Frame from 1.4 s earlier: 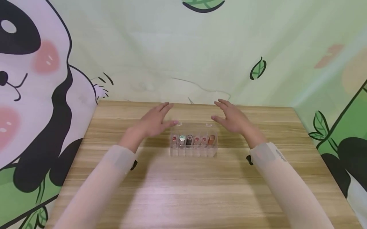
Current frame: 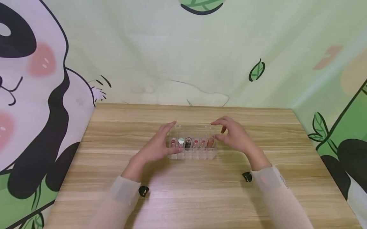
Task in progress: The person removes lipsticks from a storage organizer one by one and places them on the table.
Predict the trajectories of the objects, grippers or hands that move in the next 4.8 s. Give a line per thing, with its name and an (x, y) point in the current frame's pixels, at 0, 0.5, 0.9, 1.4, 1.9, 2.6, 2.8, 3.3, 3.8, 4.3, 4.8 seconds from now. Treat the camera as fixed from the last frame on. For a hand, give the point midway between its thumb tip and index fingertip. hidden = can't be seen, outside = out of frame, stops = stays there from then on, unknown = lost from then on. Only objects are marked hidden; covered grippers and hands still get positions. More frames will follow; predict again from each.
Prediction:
right hand: (208, 129) (206, 134) (204, 136) (204, 138) (204, 139) (204, 139) (204, 139) (204, 139) (205, 138) stops

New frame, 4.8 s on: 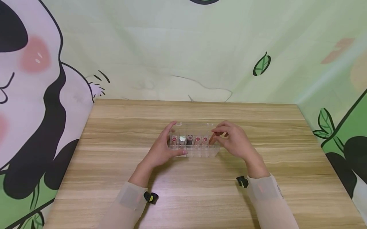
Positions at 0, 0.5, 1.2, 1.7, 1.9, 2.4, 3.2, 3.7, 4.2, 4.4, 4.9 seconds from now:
orange-brown lipstick: (214, 138) (214, 137) (215, 136) (217, 133) (217, 132) (219, 130) (224, 125) (227, 123) (228, 122) (228, 123) (228, 126)
right hand: (209, 133) (210, 132) (213, 130) (215, 128) (216, 127) (218, 125) (223, 121) (226, 119) (227, 118) (227, 119) (225, 120)

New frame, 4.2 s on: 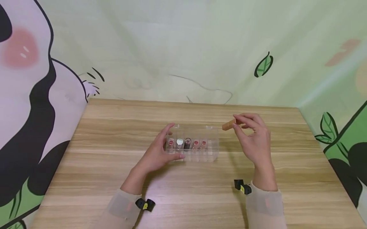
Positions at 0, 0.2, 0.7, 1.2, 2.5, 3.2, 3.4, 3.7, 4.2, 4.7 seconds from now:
orange-brown lipstick: (229, 125) (229, 125) (228, 129) (227, 130) (223, 135) stops
right hand: (228, 121) (228, 121) (225, 123) (224, 124) (219, 128) (217, 130) stops

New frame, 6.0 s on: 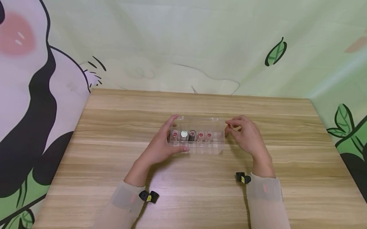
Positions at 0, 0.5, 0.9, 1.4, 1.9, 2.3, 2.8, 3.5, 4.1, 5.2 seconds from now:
right hand: (222, 125) (222, 125) (222, 123) (219, 124) (214, 126) (211, 128) (207, 130) (204, 133) (203, 133) (206, 130)

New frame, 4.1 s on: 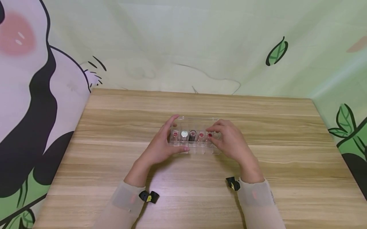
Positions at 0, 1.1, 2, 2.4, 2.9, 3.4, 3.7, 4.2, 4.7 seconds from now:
clear lipstick tube with red end: (209, 136) (211, 134) (213, 132) (215, 129) (217, 124) (225, 120) (228, 119) (232, 118) (234, 117)
right hand: (204, 133) (206, 130) (209, 126) (212, 124) (217, 119) (224, 115) (227, 114) (231, 113) (233, 112)

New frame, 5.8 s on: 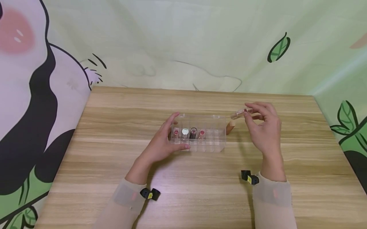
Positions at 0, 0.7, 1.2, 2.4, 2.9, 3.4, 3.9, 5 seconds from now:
clear lipstick tube with red end: (240, 114) (242, 114) (245, 114) (247, 117) (245, 118) (243, 120) (241, 122) (238, 126)
right hand: (239, 109) (241, 109) (243, 109) (244, 110) (243, 111) (240, 113) (238, 115) (235, 118)

